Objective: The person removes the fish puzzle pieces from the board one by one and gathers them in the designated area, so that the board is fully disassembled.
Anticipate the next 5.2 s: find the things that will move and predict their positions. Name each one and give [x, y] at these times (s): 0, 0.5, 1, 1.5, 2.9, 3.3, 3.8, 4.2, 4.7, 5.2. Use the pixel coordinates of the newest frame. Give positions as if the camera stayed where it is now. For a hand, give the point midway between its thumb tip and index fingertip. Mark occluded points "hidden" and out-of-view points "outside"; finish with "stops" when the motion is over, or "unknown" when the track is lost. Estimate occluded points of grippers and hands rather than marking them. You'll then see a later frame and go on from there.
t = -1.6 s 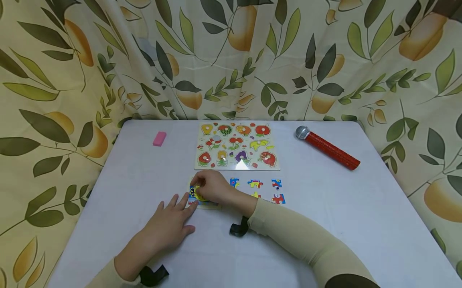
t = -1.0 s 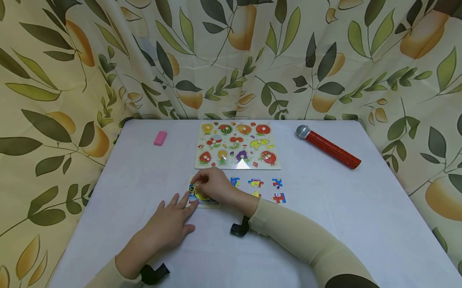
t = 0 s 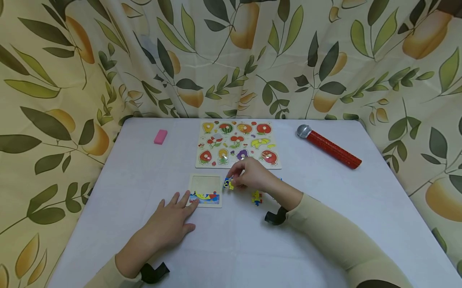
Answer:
yellow fish-eye puzzle piece: [229, 184] [235, 196] [236, 197] [236, 197] hidden hidden hidden [238, 195] [238, 195] hidden
right hand: [237, 181] [243, 193] [243, 195] [242, 196] [204, 192] [203, 196] [202, 198] [202, 199] [203, 194] [206, 187]

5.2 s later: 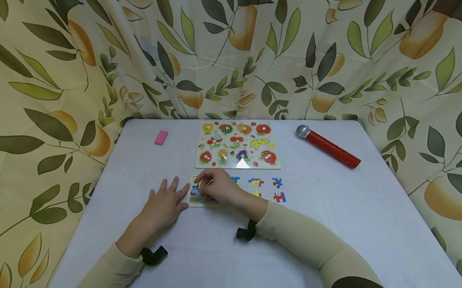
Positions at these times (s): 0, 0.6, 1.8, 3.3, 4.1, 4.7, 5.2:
light blue corner puzzle piece: [196, 191] [230, 197] [233, 214] stops
yellow and blue edge puzzle piece: [204, 199] [204, 199] [204, 199] [202, 198] [202, 198] [204, 197] [226, 196]
right hand: [206, 187] [238, 193] [239, 206] [210, 200] [211, 196] [213, 195] [236, 194]

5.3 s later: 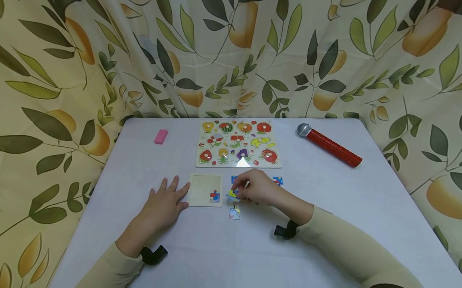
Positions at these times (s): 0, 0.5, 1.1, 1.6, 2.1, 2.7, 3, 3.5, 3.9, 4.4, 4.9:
yellow and blue edge puzzle piece: [233, 196] [253, 211] [257, 214] stops
red and blue corner puzzle piece: [214, 197] [214, 197] [214, 197] [214, 197] [214, 197] [214, 197] [214, 198] [215, 198] [214, 198] [213, 198] [224, 196]
right hand: [242, 194] [261, 209] [267, 212] [266, 210] [240, 195] [220, 197] [220, 199] [221, 201] [220, 200] [219, 197] [230, 193]

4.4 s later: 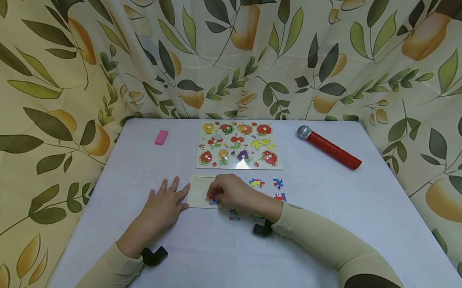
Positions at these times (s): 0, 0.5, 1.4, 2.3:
red and blue corner puzzle piece: [214, 199] [225, 197] [274, 211] hidden
right hand: [219, 198] [230, 194] [279, 206] unknown

